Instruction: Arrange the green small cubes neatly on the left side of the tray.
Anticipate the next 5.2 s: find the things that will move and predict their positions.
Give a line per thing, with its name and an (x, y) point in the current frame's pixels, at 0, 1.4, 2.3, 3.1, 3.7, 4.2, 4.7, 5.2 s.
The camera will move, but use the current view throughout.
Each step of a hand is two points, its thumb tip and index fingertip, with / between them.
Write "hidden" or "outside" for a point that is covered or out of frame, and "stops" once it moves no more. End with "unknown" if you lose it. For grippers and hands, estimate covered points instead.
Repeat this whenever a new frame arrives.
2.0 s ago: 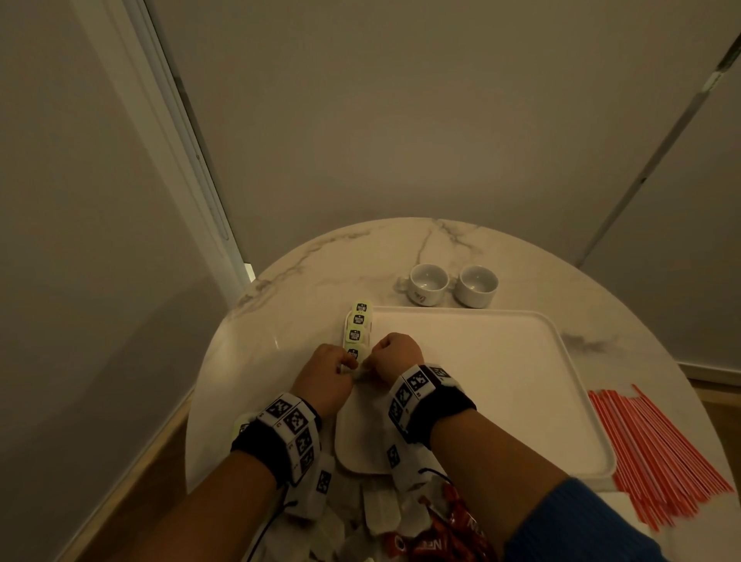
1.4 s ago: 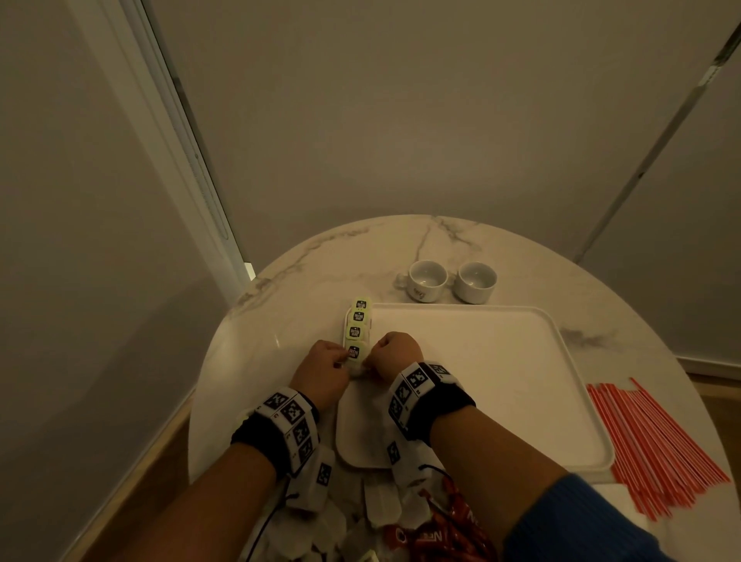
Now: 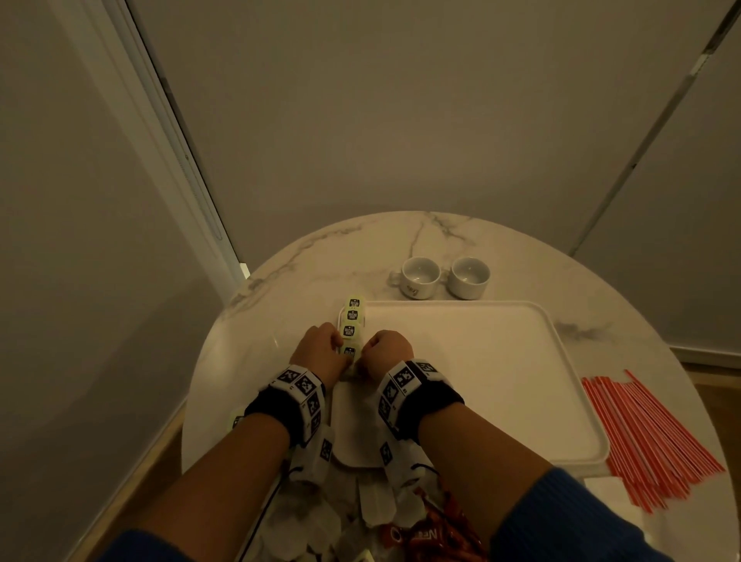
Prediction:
green-tagged tea bag: hidden hidden hidden hidden hidden (242, 420) (272, 430) (314, 398)
left hand: (348, 356)/(339, 345) (349, 359)/(341, 364) (359, 374)/(338, 368) (357, 368)/(340, 365) (258, 323)/(258, 327) (259, 438)/(224, 438) (261, 421)/(262, 413) (309, 382)/(306, 377)
right hand: (365, 354)/(368, 350) (365, 352)/(368, 356) (363, 349)/(368, 358) (369, 349)/(375, 357) (346, 392)/(351, 399) (319, 460)/(327, 454) (321, 439)/(314, 417) (335, 414)/(327, 406)

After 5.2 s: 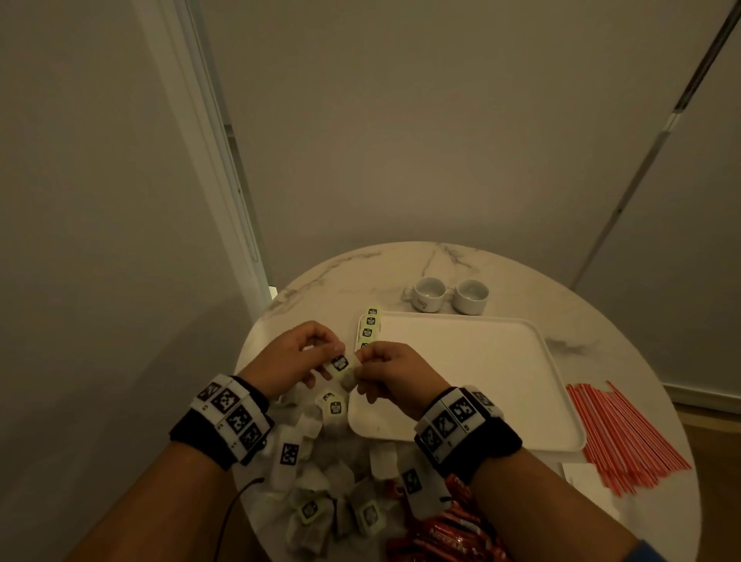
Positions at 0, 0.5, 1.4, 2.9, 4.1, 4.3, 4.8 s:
green-tagged tea bag: (342, 365) (365, 364) stops
green-tagged tea bag: hidden (235, 401) (235, 401) (283, 393) (287, 388) (290, 382) (299, 377)
left hand: (340, 350)/(337, 347) (332, 344)/(333, 349) (289, 367)/(284, 360) (285, 404)/(281, 374) (289, 397)/(280, 381) (292, 390)/(280, 375) (292, 381)/(290, 375)
right hand: (357, 377)/(352, 370) (373, 383)/(377, 370) (368, 372)/(382, 372) (362, 376)/(380, 372) (379, 374)/(384, 384) (381, 377)/(383, 386) (390, 365)/(388, 374)

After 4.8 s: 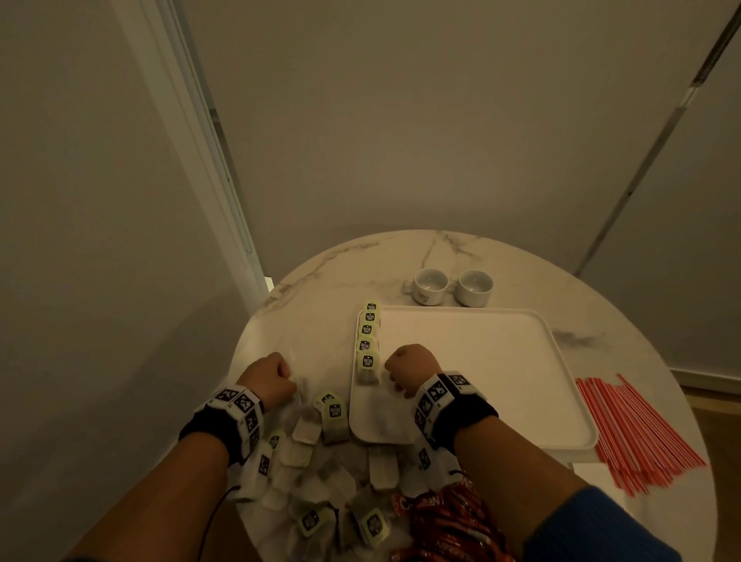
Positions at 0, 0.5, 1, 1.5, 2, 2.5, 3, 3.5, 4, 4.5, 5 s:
green-tagged tea bag: (294, 384) (336, 355) (364, 340) (363, 332) (369, 373) stops
green-tagged tea bag: (335, 414) (335, 414) (335, 414) (335, 414) (335, 414) (335, 414) (335, 414) (335, 414) (335, 414) (335, 414) (351, 396)
left hand: (288, 384)/(286, 378) (326, 360)/(326, 350) (351, 347)/(354, 336) (357, 351)/(355, 337) (355, 392)/(366, 381) (358, 394)/(366, 386) (355, 399)/(366, 357) (361, 388)/(365, 370) (362, 381)/(363, 348) (333, 348)/(339, 336) (337, 404)/(337, 398)
right hand: (391, 365)/(389, 374) (333, 370)/(333, 361) (366, 338)/(367, 347) (368, 335)/(361, 339) (372, 381)/(377, 370) (379, 378)/(381, 370) (378, 377)/(377, 371) (388, 367)/(388, 364) (381, 367)/(380, 371) (389, 349)/(385, 352) (367, 381)/(367, 374)

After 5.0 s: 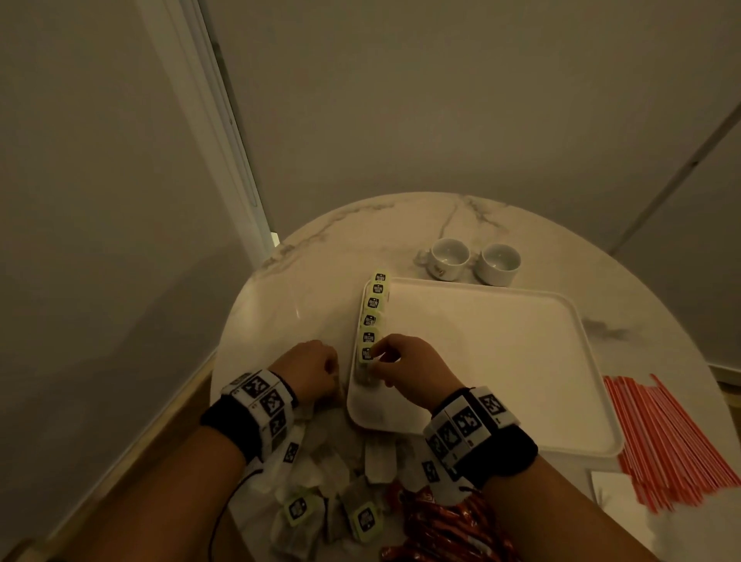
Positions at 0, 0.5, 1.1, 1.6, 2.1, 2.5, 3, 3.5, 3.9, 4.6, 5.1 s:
green-tagged tea bag: (352, 378) (372, 360) (366, 376) stops
green-tagged tea bag: hidden hidden hidden hidden hidden (332, 361) (334, 353) (378, 373) (371, 390) stops
left hand: (335, 384)/(335, 377) (370, 355)/(365, 339) (357, 375)/(363, 367) (359, 373)/(366, 364) (351, 372)/(359, 366) (326, 363)/(312, 340) (328, 355)/(328, 352) (361, 372)/(372, 359) (346, 389)/(362, 388) (349, 386)/(360, 390) (356, 402)/(364, 401)
right hand: (369, 364)/(369, 355) (378, 378)/(378, 374) (374, 394)/(382, 386) (390, 385)/(383, 386) (383, 387)/(386, 381) (385, 367)/(394, 373) (381, 367)/(387, 367) (377, 392)/(385, 380) (380, 401)/(392, 387) (374, 397)/(387, 383) (378, 391)/(389, 382)

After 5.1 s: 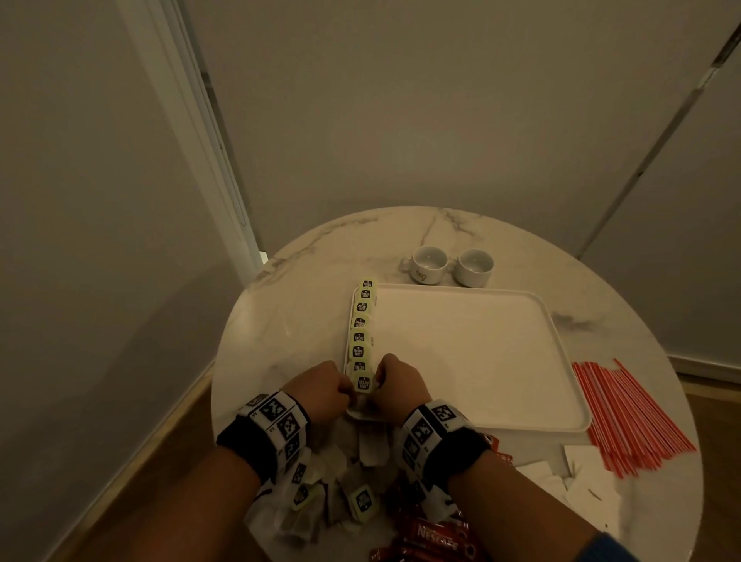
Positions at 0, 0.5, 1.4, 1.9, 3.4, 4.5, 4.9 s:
green-tagged tea bag: hidden (301, 401) (295, 388) (295, 374) (392, 285) stops
green-tagged tea bag: hidden (259, 422) (256, 399) (260, 374) (336, 304) (346, 284) (368, 272)
left hand: (349, 395)/(357, 395) (281, 384)/(276, 373) (262, 417)/(260, 395) (265, 372)/(264, 373) (331, 292)/(336, 287) (348, 290)/(351, 291) (373, 273)/(371, 282)
right hand: (369, 385)/(379, 376) (361, 378)/(367, 368) (311, 390)/(302, 360) (300, 364)/(298, 353) (400, 292)/(408, 283) (387, 296)/(399, 296) (374, 291)/(388, 282)

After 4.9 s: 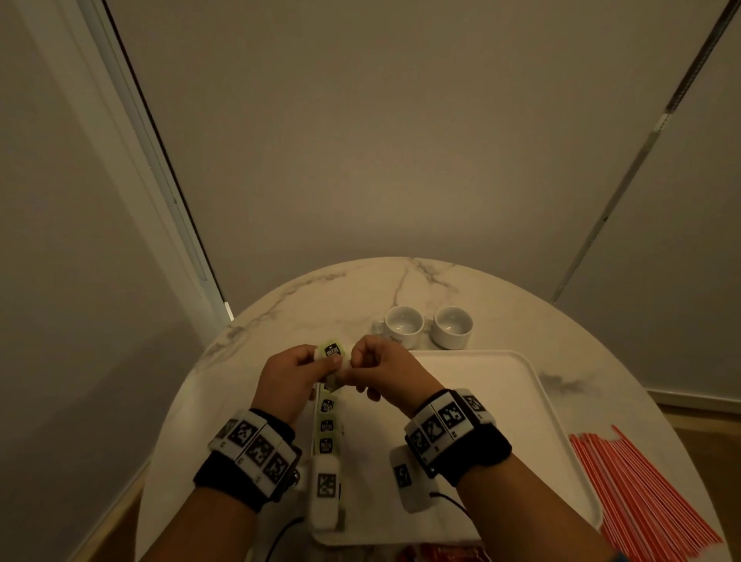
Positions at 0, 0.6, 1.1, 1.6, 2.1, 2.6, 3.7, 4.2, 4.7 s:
green-tagged tea bag: (332, 355) (351, 350) (346, 365) (346, 362) (356, 369) stops
green-tagged tea bag: outside outside outside outside outside outside outside outside (265, 524)
left hand: (339, 354)/(336, 365) (340, 355)/(342, 354) (336, 365)/(339, 350) (338, 353)/(342, 353) (295, 355)/(306, 346) (251, 369)/(264, 359) (244, 468)/(249, 451) outside outside
right hand: (340, 376)/(356, 365) (356, 373)/(367, 359) (345, 383)/(370, 360) (357, 381)/(370, 364) (382, 368)/(379, 374) (367, 372)/(369, 378) (337, 408)/(344, 403) outside (279, 537)/(271, 524)

